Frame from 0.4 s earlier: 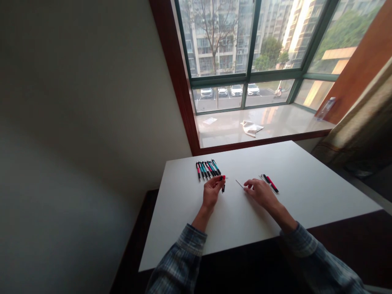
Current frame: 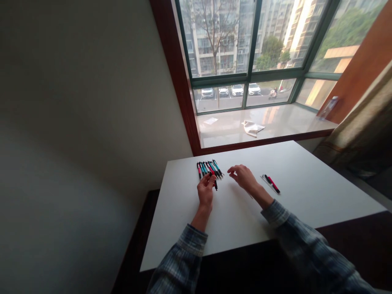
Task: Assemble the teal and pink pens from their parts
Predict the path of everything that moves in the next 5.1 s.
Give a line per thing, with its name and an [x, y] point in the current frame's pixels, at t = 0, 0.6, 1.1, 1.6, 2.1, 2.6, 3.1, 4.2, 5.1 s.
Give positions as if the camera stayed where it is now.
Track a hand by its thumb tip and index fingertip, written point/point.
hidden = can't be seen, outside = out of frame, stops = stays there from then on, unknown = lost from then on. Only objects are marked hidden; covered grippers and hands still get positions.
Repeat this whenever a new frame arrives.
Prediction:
pink pen barrel: [211, 175] [213, 175] [220, 177] [224, 180] [222, 179] [228, 181] [228, 182] [229, 184] [230, 184]
black pen grip section: [216, 185] [216, 186] hidden hidden hidden [225, 193] [226, 191] hidden hidden
thin ink refill: [244, 187] [244, 187] [244, 187] [244, 187] [240, 184] [241, 166] hidden [236, 176] [237, 179]
left hand: [215, 175]/[212, 173] [216, 176]/[214, 173] [224, 179]/[222, 176] [227, 182]/[227, 178] [225, 180]/[224, 176] [231, 184]/[230, 180] [232, 184]/[230, 181] [233, 186]/[232, 184] [234, 186]/[232, 183]
right hand: [231, 174]/[228, 173] [224, 172]/[222, 173] [231, 168]/[228, 167] [230, 178]/[229, 177] [243, 185]/[244, 186] [241, 172]/[239, 170] [233, 178]/[232, 177] [243, 170]/[243, 165] [232, 186]/[231, 180]

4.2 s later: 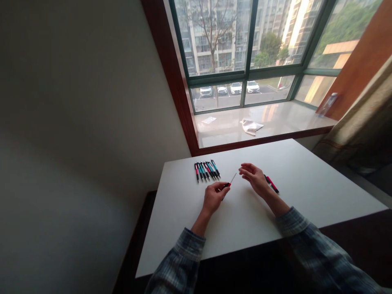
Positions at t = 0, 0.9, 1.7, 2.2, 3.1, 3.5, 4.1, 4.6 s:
pink pen barrel: [227, 185] [228, 186] [229, 188] [215, 181] [216, 181] [218, 181] [222, 184] [222, 184]
black pen grip section: hidden hidden [228, 181] [240, 170] [238, 173] [237, 175] [231, 181] [231, 182]
left hand: [231, 187]/[230, 185] [232, 188]/[230, 185] [232, 189]/[227, 179] [220, 181]/[221, 179] [220, 182]/[222, 180] [221, 183]/[223, 180] [225, 185]/[226, 183] [226, 185]/[227, 183]
right hand: [241, 171]/[241, 166] [230, 188]/[229, 181] [234, 178]/[234, 178] [243, 168]/[238, 169] [239, 176]/[237, 172] [238, 177]/[235, 174] [234, 180]/[234, 182] [233, 182]/[235, 184]

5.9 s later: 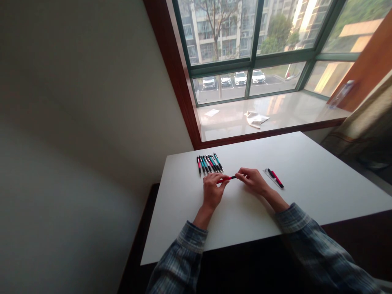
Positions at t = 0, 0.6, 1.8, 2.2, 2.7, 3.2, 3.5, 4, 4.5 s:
pink pen barrel: [225, 179] [224, 179] [221, 161] [217, 158] stops
black pen grip section: [233, 177] [232, 177] [225, 168] [224, 166] [224, 166] [224, 166] [224, 166] [224, 166] hidden
black pen grip section: [270, 171] [270, 171] [270, 171] [270, 171] [270, 171] [270, 166] [245, 175] [241, 161] [235, 157]
small silver pen tip: [266, 170] [266, 170] [266, 170] [266, 170] [266, 170] [266, 170] [265, 170] [263, 169] [242, 156]
left hand: [229, 180]/[229, 178] [229, 179]/[229, 178] [216, 174]/[216, 170] [218, 175]/[220, 172] [218, 174]/[220, 172] [223, 175]/[224, 173] [248, 177]/[245, 171] [242, 164]/[243, 160] [236, 160]/[236, 158]
right hand: [235, 175]/[237, 178] [235, 176]/[238, 179] [226, 169]/[226, 168] [256, 171]/[251, 161] [269, 172]/[262, 166] [270, 166]/[269, 161] [249, 172]/[251, 169] [263, 166]/[265, 167] [242, 158]/[241, 156]

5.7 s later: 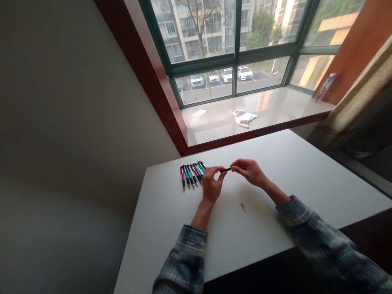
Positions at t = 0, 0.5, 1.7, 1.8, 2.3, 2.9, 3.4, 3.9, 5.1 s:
pink pen barrel: [270, 187] [270, 187] [270, 187] [270, 187] [270, 187] [270, 187] [270, 187] hidden [235, 176]
small silver pen tip: [243, 207] hidden [233, 165] [230, 166] [230, 169] [230, 171] [232, 172] hidden hidden
right hand: [231, 167]/[231, 168] [245, 238]/[235, 225] [235, 170]/[234, 164] [232, 168]/[231, 161] [231, 171]/[230, 163] [231, 171]/[229, 169] [232, 170]/[233, 177] [255, 181]/[255, 181] [263, 187]/[261, 182]

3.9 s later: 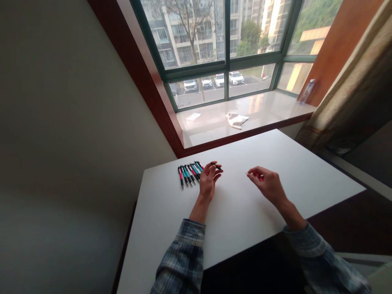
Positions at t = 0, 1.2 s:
left hand: [216, 165]/[217, 163] [227, 170]/[226, 168]
right hand: [247, 175]/[247, 175] [254, 180]/[253, 176]

